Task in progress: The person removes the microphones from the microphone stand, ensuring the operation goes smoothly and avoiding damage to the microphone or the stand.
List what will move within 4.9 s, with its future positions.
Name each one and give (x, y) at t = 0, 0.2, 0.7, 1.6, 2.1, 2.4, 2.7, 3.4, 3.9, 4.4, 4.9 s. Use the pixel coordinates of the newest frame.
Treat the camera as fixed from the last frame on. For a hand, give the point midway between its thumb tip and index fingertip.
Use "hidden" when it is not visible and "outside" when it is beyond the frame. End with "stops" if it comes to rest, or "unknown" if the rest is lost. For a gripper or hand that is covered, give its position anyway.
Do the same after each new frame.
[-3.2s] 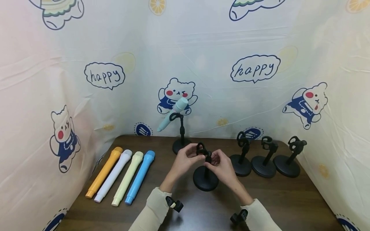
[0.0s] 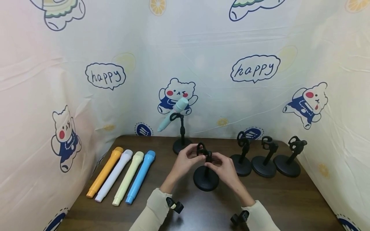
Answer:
black microphone stand: (207, 169) (207, 169) (208, 171) (218, 172) (227, 173) (232, 173) (239, 173) (257, 173) (270, 174) (281, 175) (288, 176)
left hand: (198, 152) (198, 151) (192, 148) (180, 139) (175, 132) (173, 128) (175, 125) (179, 122) stops
right hand: (200, 161) (201, 161) (202, 162) (214, 163) (224, 163) (230, 163) (237, 163) (258, 162) (274, 163) (285, 164) (293, 167)

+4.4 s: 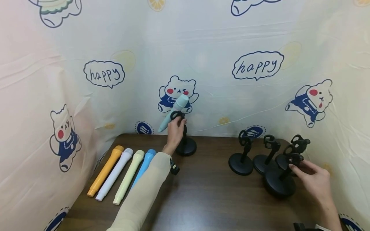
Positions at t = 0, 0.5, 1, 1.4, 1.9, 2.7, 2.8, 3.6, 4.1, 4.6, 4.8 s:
black microphone stand: (284, 175) (290, 176) (294, 178) stops
black microphone stand: (185, 137) (184, 138) (184, 142) (185, 150) (189, 160) (197, 165) stops
pale teal microphone: (175, 112) (174, 112) (173, 116) (174, 123) (177, 131) (187, 140) stops
left hand: (180, 120) (181, 120) (180, 124) (181, 132) (185, 140) (195, 148) (196, 148) (191, 149) (180, 144) (184, 137) (187, 138)
right hand: (288, 164) (296, 166) (297, 168) (302, 169) (298, 169) (300, 171) (301, 171) (279, 172) (236, 163) (203, 154) (195, 154)

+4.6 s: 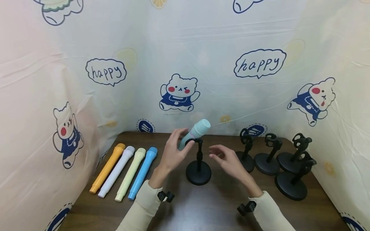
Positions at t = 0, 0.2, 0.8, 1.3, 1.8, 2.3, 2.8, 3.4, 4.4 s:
black microphone stand: (199, 163) (199, 163) (202, 164) (207, 164) stops
pale teal microphone: (190, 137) (190, 137) (193, 138) (198, 138) (199, 142) (199, 142) (199, 142) (199, 139) (181, 114)
left hand: (186, 135) (188, 136) (193, 138) (198, 138) (198, 140) (198, 140) (196, 134) (196, 130) (175, 100)
right hand: (204, 152) (196, 152) (192, 157) (198, 157) stops

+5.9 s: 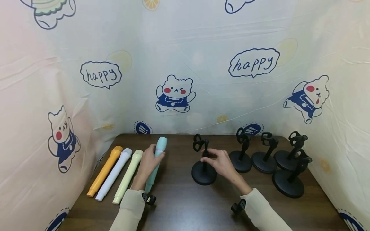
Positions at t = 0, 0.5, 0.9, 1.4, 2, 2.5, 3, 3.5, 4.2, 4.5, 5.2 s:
pale teal microphone: (156, 163) (155, 169) (155, 171) (155, 171) (152, 172) stops
left hand: (155, 149) (153, 159) (154, 160) (154, 159) (184, 140) (194, 139) stops

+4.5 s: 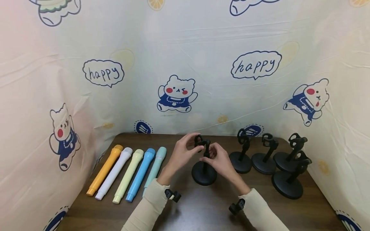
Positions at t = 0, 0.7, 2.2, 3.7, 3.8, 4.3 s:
left hand: (197, 141) (197, 141) (196, 148) stops

